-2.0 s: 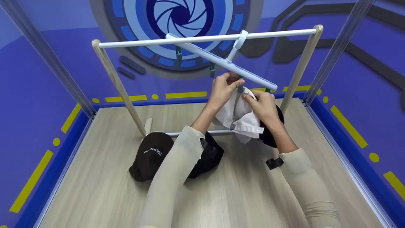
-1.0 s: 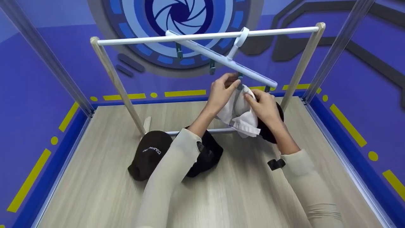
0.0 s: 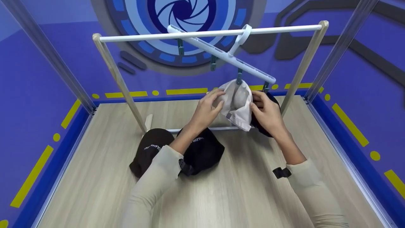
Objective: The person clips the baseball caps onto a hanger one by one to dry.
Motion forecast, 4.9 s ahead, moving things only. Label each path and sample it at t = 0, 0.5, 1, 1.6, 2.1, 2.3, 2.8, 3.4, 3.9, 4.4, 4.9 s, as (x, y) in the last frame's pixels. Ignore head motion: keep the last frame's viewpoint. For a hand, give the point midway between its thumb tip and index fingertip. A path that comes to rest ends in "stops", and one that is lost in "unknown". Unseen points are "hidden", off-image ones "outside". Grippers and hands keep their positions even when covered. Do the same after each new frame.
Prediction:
black baseball cap with white lettering: (202, 151) (202, 151) (202, 151) (202, 151) (202, 151) (202, 151) (197, 146) stops
left hand: (227, 99) (219, 116) (216, 131) (211, 142) (206, 149) (206, 151) (206, 156) (206, 165) stops
right hand: (252, 100) (251, 114) (241, 132) (228, 146) (225, 149) (223, 150) (222, 151) (213, 158) (210, 161) stops

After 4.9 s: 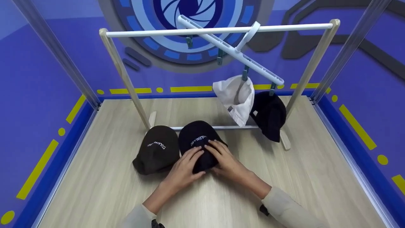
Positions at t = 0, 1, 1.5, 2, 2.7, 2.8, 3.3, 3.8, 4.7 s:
black baseball cap with white lettering: (200, 146) (197, 144) (197, 142) (195, 135) (199, 137) (199, 137) (202, 137) (204, 138) (208, 134)
left hand: (207, 164) (203, 160) (202, 157) (199, 149) (200, 140) (199, 139) (198, 134) (198, 133) (201, 127)
right hand: (212, 159) (213, 155) (212, 151) (212, 142) (214, 139) (213, 138) (214, 135) (216, 135) (220, 126)

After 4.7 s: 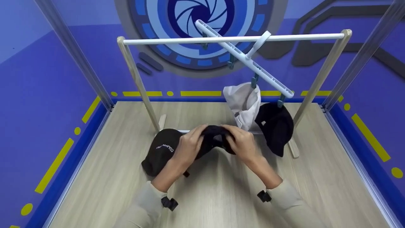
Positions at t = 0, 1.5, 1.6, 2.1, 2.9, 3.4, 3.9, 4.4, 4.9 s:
black baseball cap with white lettering: (215, 139) (218, 127) (218, 125) (219, 118) (222, 107) (223, 103) (224, 101) (224, 102) (222, 105)
left hand: (208, 131) (210, 116) (210, 114) (212, 106) (214, 93) (215, 88) (218, 84) (220, 80) (218, 80)
right hand: (227, 131) (231, 118) (232, 116) (232, 108) (233, 98) (234, 93) (237, 90) (236, 87) (234, 89)

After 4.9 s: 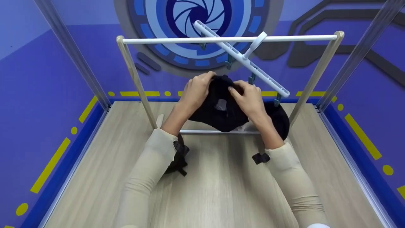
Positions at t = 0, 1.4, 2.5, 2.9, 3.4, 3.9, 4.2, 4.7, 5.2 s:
black baseball cap with white lettering: (220, 104) (223, 112) (229, 119) (230, 119) (232, 116) (233, 114) (234, 114) (233, 111) (232, 110)
light blue clip hanger: (244, 60) (244, 60) (246, 69) (247, 69) (248, 69) (248, 69) (250, 69) (249, 68) (246, 69)
left hand: (216, 80) (226, 60) (233, 74) (234, 75) (235, 76) (235, 77) (238, 78) (236, 78) (233, 79)
right hand: (232, 89) (236, 92) (244, 100) (246, 100) (247, 97) (245, 95) (245, 95) (243, 97) (240, 92)

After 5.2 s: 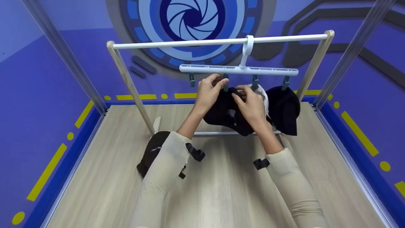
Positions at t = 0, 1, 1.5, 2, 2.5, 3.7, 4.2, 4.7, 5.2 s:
black baseball cap with white lettering: (228, 111) (231, 115) (229, 113) (228, 109) (216, 103) stops
left hand: (229, 80) (231, 81) (228, 80) (220, 92) (211, 107) (200, 129) (190, 136) (180, 144) (172, 152)
right hand: (236, 93) (237, 93) (237, 94) (240, 97) (248, 104) (244, 122) (243, 130) (236, 144) (225, 154)

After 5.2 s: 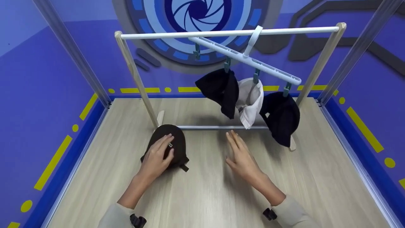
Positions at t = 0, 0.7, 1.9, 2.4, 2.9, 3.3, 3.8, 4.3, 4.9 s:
left hand: (176, 145) (170, 150) (167, 164) (160, 163) (157, 163) (157, 163) (155, 162) (154, 160) (154, 153)
right hand: (229, 148) (215, 150) (188, 156) (175, 164) (167, 164) (168, 161) (169, 158) (170, 156) (172, 149)

